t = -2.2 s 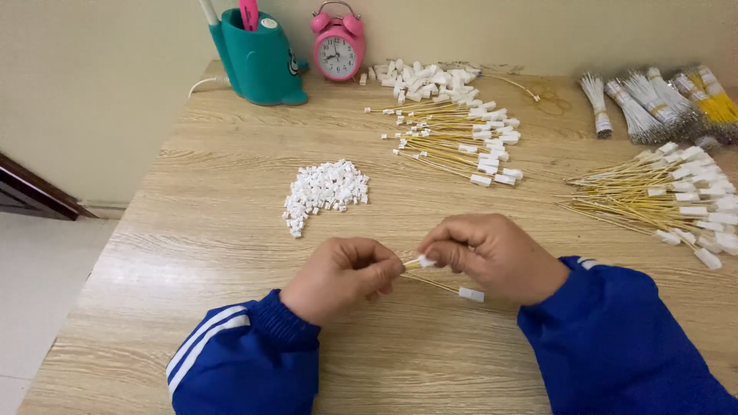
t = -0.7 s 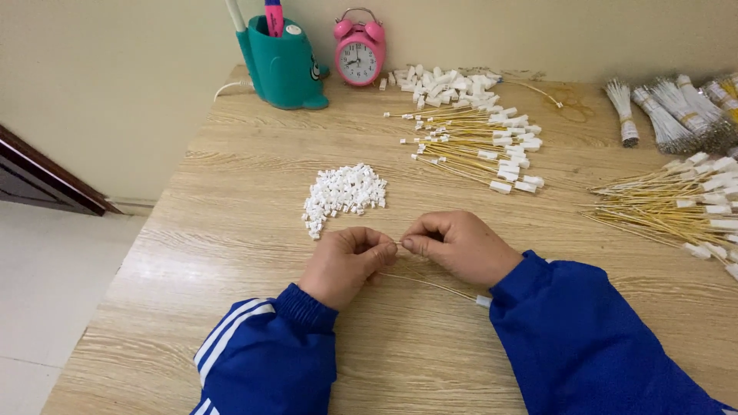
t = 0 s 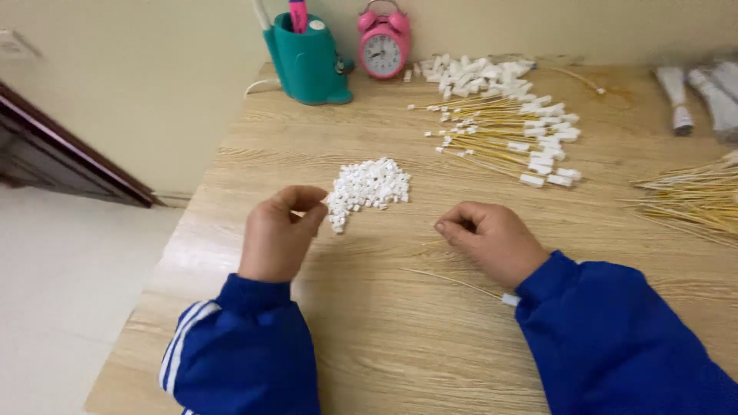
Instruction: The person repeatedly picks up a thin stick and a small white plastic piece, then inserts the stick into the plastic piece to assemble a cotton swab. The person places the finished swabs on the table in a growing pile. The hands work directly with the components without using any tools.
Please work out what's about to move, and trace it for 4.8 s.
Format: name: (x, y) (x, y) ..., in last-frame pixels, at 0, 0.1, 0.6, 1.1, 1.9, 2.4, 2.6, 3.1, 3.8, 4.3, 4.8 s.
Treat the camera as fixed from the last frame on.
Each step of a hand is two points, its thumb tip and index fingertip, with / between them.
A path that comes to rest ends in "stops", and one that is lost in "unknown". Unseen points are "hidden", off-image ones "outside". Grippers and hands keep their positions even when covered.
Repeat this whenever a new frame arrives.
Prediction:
small white plastic connector: hidden hidden hidden hidden hidden hidden (404, 200) (418, 219) (416, 217) (419, 219) (422, 223)
left hand: (320, 213)/(321, 196) (311, 225)/(312, 213) (354, 220)/(350, 212) (370, 206)/(374, 195) (403, 206)/(397, 202) (407, 192)/(400, 192) (400, 198)/(405, 202) (412, 215)/(423, 209) (409, 211)/(421, 209) (411, 210)/(422, 214) (418, 212)/(425, 216)

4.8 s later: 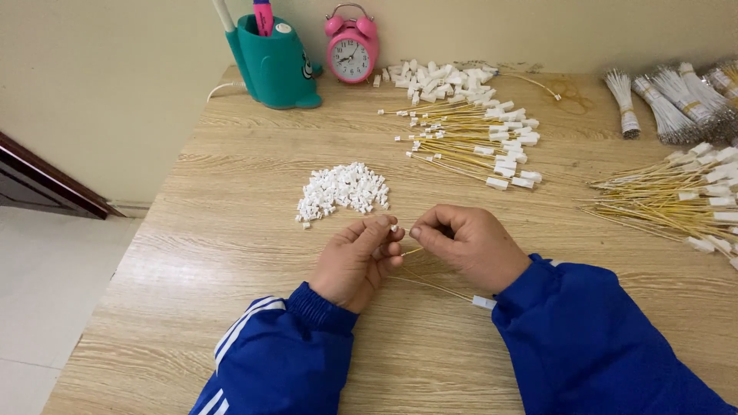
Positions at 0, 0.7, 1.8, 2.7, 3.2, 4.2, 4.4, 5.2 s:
yellow and white wire pair with white plug: (421, 248) (422, 249) (441, 239) (437, 239) (436, 240) (444, 233) (441, 235) (445, 242)
right hand: (419, 232)/(415, 237) (414, 233)/(417, 231) (418, 229)/(419, 234) (417, 230)/(421, 238) (416, 231)/(419, 239) (416, 228)/(412, 224) (413, 256)/(403, 250) (425, 227)/(426, 239)

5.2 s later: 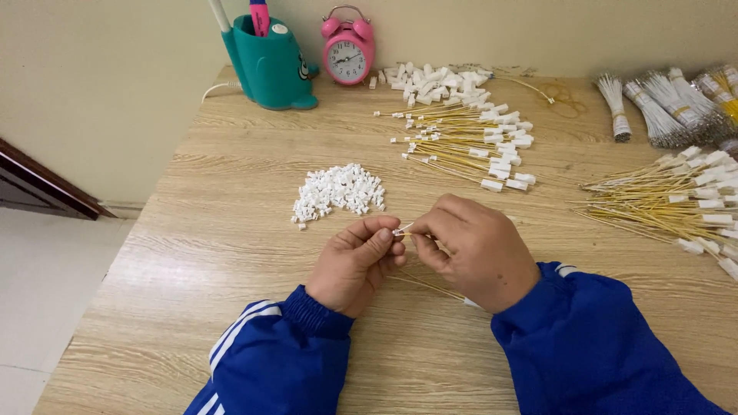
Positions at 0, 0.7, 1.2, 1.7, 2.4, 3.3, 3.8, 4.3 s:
yellow and white wire pair with white plug: (441, 242) (436, 231) (434, 232) (439, 225) (478, 211) stops
yellow and white wire pair with white plug: (431, 287) (431, 287) (431, 287) (431, 287) (431, 287) (450, 256) stops
small white plastic connector: (395, 233) (398, 236) (401, 241) (398, 233) (425, 205) stops
left hand: (390, 231)/(397, 223) (392, 236)/(394, 222) (398, 240)/(394, 223) (392, 234)/(386, 212) (386, 232)/(387, 215) (397, 244)/(404, 240) (390, 240)/(401, 243) (392, 249)/(398, 244)
right hand: (420, 227)/(421, 239) (424, 227)/(430, 246) (417, 232)/(430, 247) (413, 232)/(417, 233) (460, 316)/(460, 279) (503, 259)/(496, 258) (514, 253)/(502, 250) (511, 263)/(503, 260)

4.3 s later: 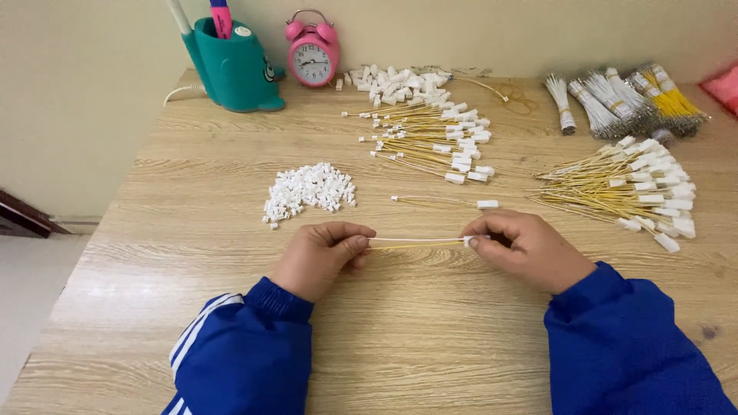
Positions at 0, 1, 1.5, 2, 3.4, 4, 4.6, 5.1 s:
yellow and white wire pair with white plug: (421, 242) (396, 234) stops
left hand: (365, 239)/(370, 235) (367, 236)/(372, 232) (355, 203)/(357, 197) (359, 216)/(362, 212) (355, 226)/(361, 220) (354, 224)/(362, 222) (354, 221)/(362, 226) (343, 216)/(351, 217)
right hand: (475, 244)/(468, 243) (375, 237)/(372, 236) (383, 233)/(379, 231) (387, 231)/(382, 229) (384, 226)/(386, 225) (383, 225)/(383, 225) (387, 223)/(385, 224) (380, 230)/(382, 231)

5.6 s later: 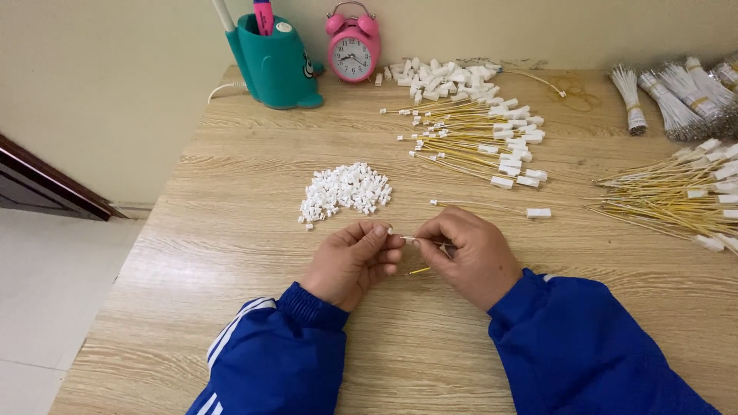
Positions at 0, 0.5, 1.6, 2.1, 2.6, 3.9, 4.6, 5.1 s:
yellow and white wire pair with white plug: (441, 249) (440, 247) (436, 250) (424, 237) (422, 232) (435, 229) (440, 227) (443, 226)
left hand: (384, 226)/(390, 229) (388, 231)/(397, 236) (394, 234)/(401, 240) (375, 223)/(384, 230) (374, 221)/(381, 228) (383, 229)/(394, 234) stops
right hand: (419, 241)/(421, 239) (424, 235)/(421, 237) (414, 243)/(414, 244) (413, 256)/(412, 257) (404, 262)/(399, 257) (418, 236)/(419, 237) (425, 235)/(428, 247) (426, 235)/(430, 246)

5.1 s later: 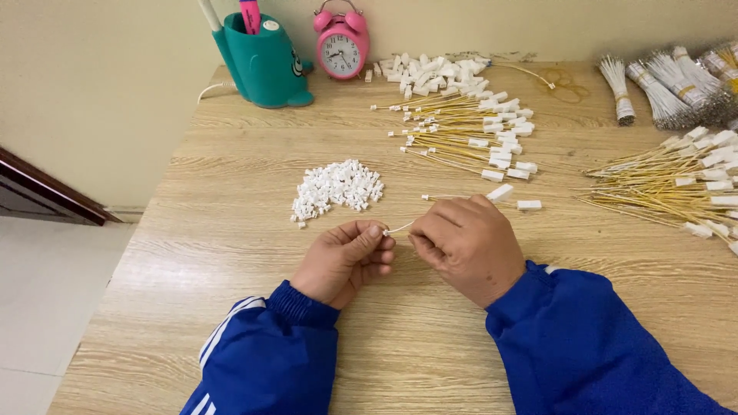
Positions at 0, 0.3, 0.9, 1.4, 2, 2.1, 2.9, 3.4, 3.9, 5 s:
yellow and white wire pair with white plug: (482, 201) (482, 201) (482, 201) (482, 201) (482, 201) (482, 201) (482, 201) (482, 201) (482, 201) (488, 164)
yellow and white wire pair with white plug: (432, 219) (433, 221) (433, 221) (435, 220) (434, 220) (434, 220) (435, 217) (434, 212) (426, 212) (448, 166)
small white plastic connector: (385, 233) (386, 233) (387, 235) (388, 236) (390, 236) (391, 237) (396, 236) (390, 234) (363, 214) hidden
left hand: (378, 227)/(387, 231) (378, 226)/(388, 232) (378, 227)/(389, 234) (380, 231)/(389, 235) (383, 230)/(392, 235) (385, 230)/(393, 237) (387, 232)/(382, 225) (383, 229)/(377, 220) (358, 215)/(351, 205) (367, 234)/(368, 214)
right hand: (415, 228)/(419, 239) (404, 233)/(412, 236) (416, 232)/(414, 240) (411, 231)/(415, 238) (411, 230)/(414, 239) (412, 233)/(413, 242) (405, 234)/(412, 241) (401, 235)/(405, 236) (441, 219)/(441, 208) (494, 174)/(504, 164)

